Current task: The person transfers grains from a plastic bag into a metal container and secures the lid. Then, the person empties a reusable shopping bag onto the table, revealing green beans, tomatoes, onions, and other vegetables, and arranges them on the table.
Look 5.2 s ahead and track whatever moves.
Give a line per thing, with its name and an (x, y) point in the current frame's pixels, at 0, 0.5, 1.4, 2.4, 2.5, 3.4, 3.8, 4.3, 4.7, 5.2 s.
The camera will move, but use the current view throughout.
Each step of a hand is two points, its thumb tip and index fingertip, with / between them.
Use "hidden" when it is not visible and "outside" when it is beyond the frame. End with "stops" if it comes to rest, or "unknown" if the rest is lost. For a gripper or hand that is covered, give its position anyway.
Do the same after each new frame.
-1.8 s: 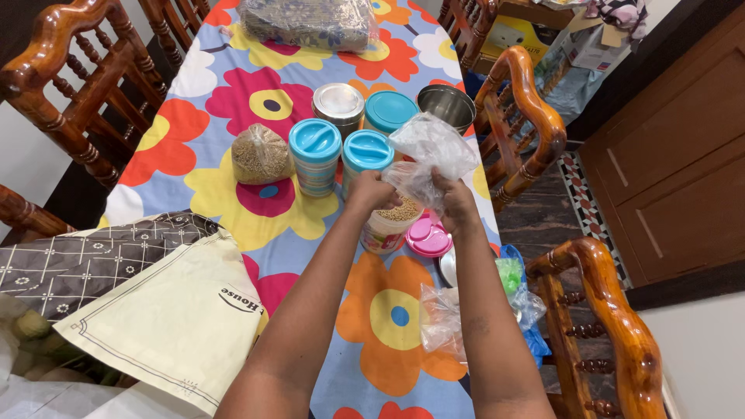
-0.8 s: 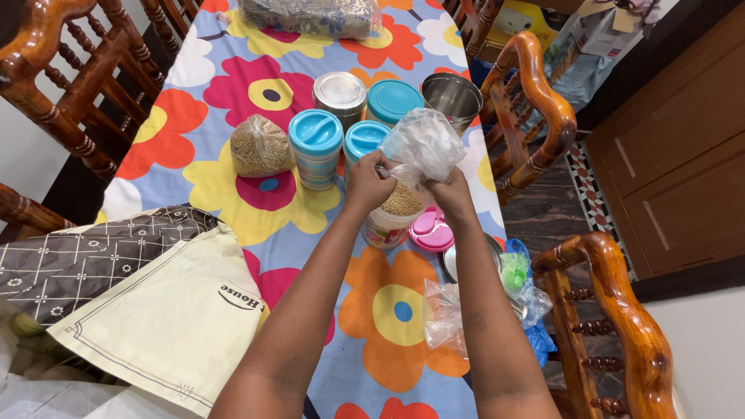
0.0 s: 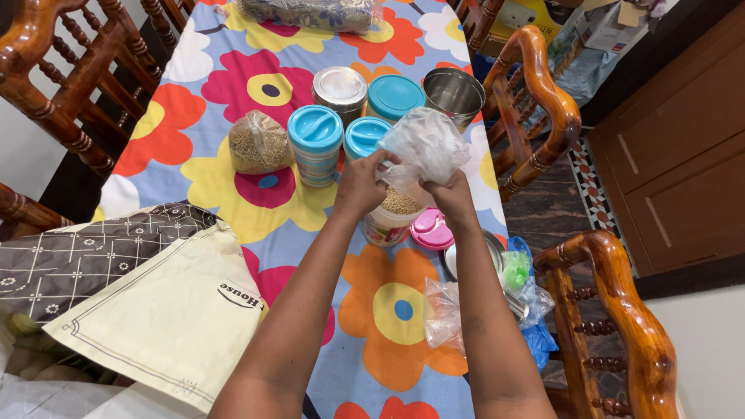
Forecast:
empty clear plastic bag: (424, 149) (417, 149) (428, 142) (425, 150) (425, 151) (388, 197) (438, 220) (493, 280) (505, 288) (490, 301)
small steel cup: (514, 306) (514, 306) (514, 306) (514, 306) (514, 306) (514, 306) (514, 306) (514, 306) (533, 299) (525, 292)
left hand: (385, 180)/(395, 159) (379, 183)/(385, 171) (392, 183)/(387, 173) (392, 183)/(395, 165) (393, 191)/(395, 167) (385, 210)/(369, 171) (450, 229)/(430, 202) (477, 279)/(497, 248) (481, 289)/(495, 270) (477, 306)/(490, 291)
right hand: (420, 182)/(424, 166) (422, 182)/(428, 168) (428, 169)/(431, 157) (427, 163)/(426, 172) (427, 163)/(426, 173) (405, 204)/(413, 174) (452, 218)/(452, 200) (526, 263)/(529, 266) (519, 300)/(536, 294) (529, 293)/(547, 293)

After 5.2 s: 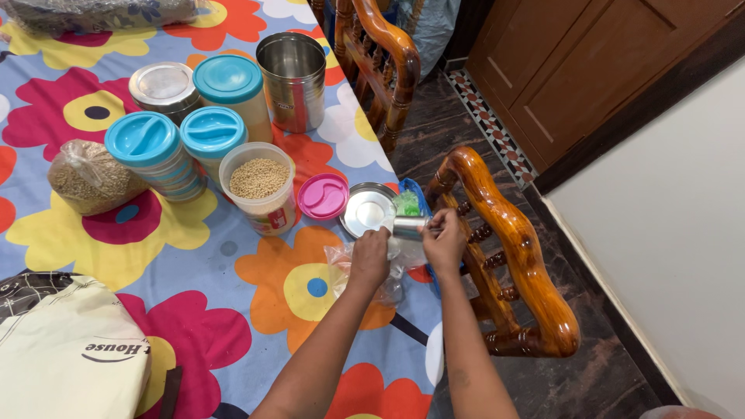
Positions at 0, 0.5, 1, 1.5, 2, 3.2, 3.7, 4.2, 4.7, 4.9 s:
empty clear plastic bag: (392, 247) (387, 250) (377, 243) (380, 237) stops
plastic jar with pink label: (262, 190) (262, 190) (262, 190) (262, 190) (262, 190) (261, 203) (268, 212) (264, 215) (263, 218) (260, 213)
pink lid: (322, 197) (322, 197) (322, 197) (321, 194) (324, 198) (294, 170) (274, 172) (264, 174) stops
left hand: (383, 255)/(389, 237) (385, 263)/(382, 237) (365, 231)/(355, 212) (329, 220)/(322, 200) (330, 217)/(326, 200) (240, 193)/(226, 177) (212, 177)/(237, 173) (224, 174)/(238, 172) (235, 177)/(234, 175) (238, 181)/(235, 175)
right hand: (420, 226)/(433, 220) (409, 245)/(410, 228) (389, 228)/(392, 216) (341, 214)/(331, 207) (336, 215)/(334, 206) (308, 153)/(310, 154) (263, 165)/(279, 136) (253, 220)/(238, 159) (257, 220)/(232, 159) (254, 214)/(242, 154)

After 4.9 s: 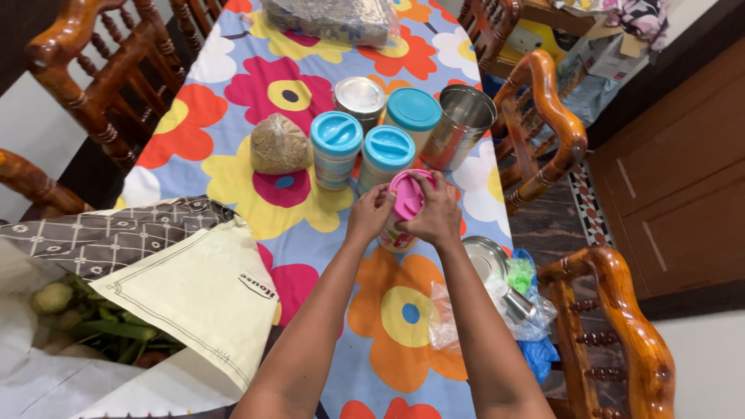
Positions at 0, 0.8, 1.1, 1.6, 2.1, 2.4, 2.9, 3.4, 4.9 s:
plastic jar with pink label: (398, 228) (325, 224) (323, 215) (324, 215) (324, 216) (317, 216) (262, 176) (282, 144) (287, 137)
pink lid: (411, 193) (333, 189) (334, 184) (335, 185) (334, 185) (326, 185) (263, 143) (285, 104) (285, 101)
plastic bag of grains: (279, 145) (279, 145) (278, 148) (281, 146) (278, 172) (234, 177) (206, 180) (210, 181) (333, 223)
left hand: (394, 194)/(389, 188) (297, 175)/(296, 180) (288, 172)/(283, 164) (282, 160)/(290, 143) (268, 179)/(263, 163) (219, 182)/(211, 176) (208, 186)/(192, 197) (215, 188)/(199, 199) (399, 178)/(406, 152)
right hand: (399, 229)/(413, 176) (325, 226)/(335, 172) (323, 218)/(335, 169) (324, 219)/(334, 170) (323, 220)/(334, 170) (318, 216)/(325, 171) (259, 174)/(259, 130) (271, 127)/(287, 92) (439, 182)/(446, 168)

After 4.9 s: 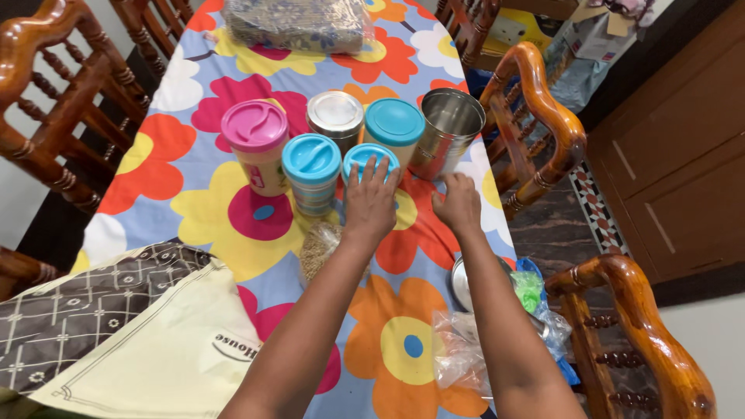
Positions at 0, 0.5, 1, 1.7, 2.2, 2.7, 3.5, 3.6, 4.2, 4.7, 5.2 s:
plastic bag of grains: (322, 253) (322, 253) (322, 253) (342, 257) (347, 271) (358, 299) stops
large open steel canister: (446, 132) (444, 125) (457, 175) (437, 226) (440, 250) stops
left hand: (389, 196)/(394, 167) (388, 186)/(385, 153) (387, 189)/(384, 154) (340, 221)/(328, 199) (345, 283)/(334, 247) (356, 305)/(347, 260) (358, 295)/(355, 291) (359, 295)/(355, 290) (359, 291)/(354, 285) (353, 290)/(344, 283) (358, 300)/(352, 289)
right hand: (434, 193)/(439, 178) (450, 154)/(454, 117) (457, 186)/(453, 187) (418, 254)/(422, 247) (362, 282)/(363, 249) (373, 293)/(370, 280) (368, 297)/(374, 297) (368, 297)/(373, 297) (368, 300)/(372, 286) (386, 278)/(389, 283) (379, 290)/(364, 276)

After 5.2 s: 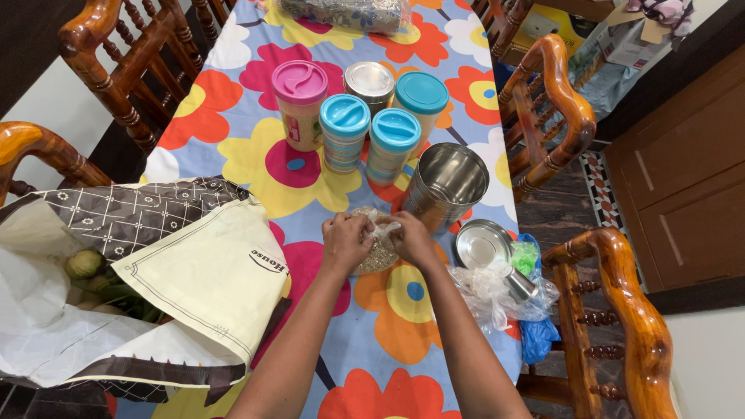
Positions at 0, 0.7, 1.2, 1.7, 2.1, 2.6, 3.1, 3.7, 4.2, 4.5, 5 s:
plastic bag of grains: (376, 241) (370, 232) (368, 236) (369, 228) (366, 228) (371, 224) (371, 228) (369, 233) stops
left hand: (373, 240)/(369, 230) (352, 221)/(357, 209) (363, 217)/(363, 213) (359, 210)/(357, 193) (357, 192)/(357, 180) (364, 178)/(358, 178) (381, 191)/(371, 182) (380, 196)/(378, 182) (383, 206)/(377, 186) (381, 200)/(375, 195) (382, 199)/(380, 199)
right hand: (392, 235)/(381, 222) (396, 222)/(397, 213) (376, 225)/(379, 219) (399, 203)/(404, 205) (384, 210)/(392, 205) (400, 184)/(408, 175) (404, 195)/(404, 171) (368, 224)/(392, 170) (385, 198)/(388, 188) (394, 198)/(399, 187) (379, 210)/(379, 198)

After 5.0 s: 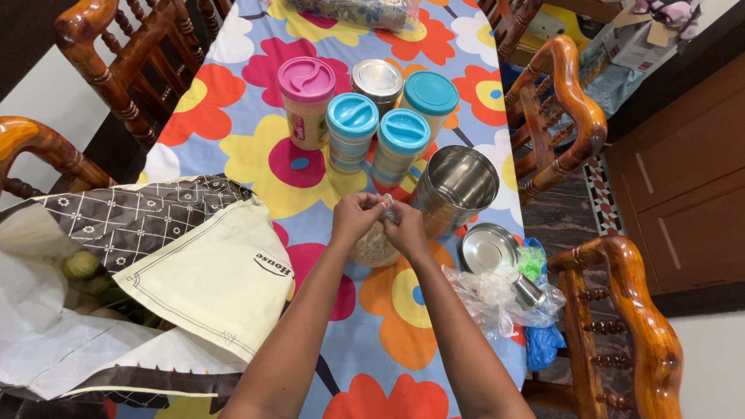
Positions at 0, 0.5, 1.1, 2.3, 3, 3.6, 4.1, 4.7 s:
plastic bag of grains: (374, 241) (388, 197) (404, 188) (419, 179) (437, 162) (440, 173) (444, 178) (454, 175)
left hand: (386, 203)/(383, 202) (338, 201)/(344, 195) (372, 190)/(387, 181) (410, 163)/(397, 155) (440, 146)/(417, 128) (437, 156)/(424, 138) (450, 171)/(434, 146) (466, 190)/(447, 147)
right hand: (382, 213)/(382, 201) (417, 164)/(416, 172) (463, 153)/(456, 161) (457, 209)/(453, 191) (464, 194)/(462, 185) (467, 201)/(460, 185) (473, 158)/(471, 148) (485, 147)/(484, 142)

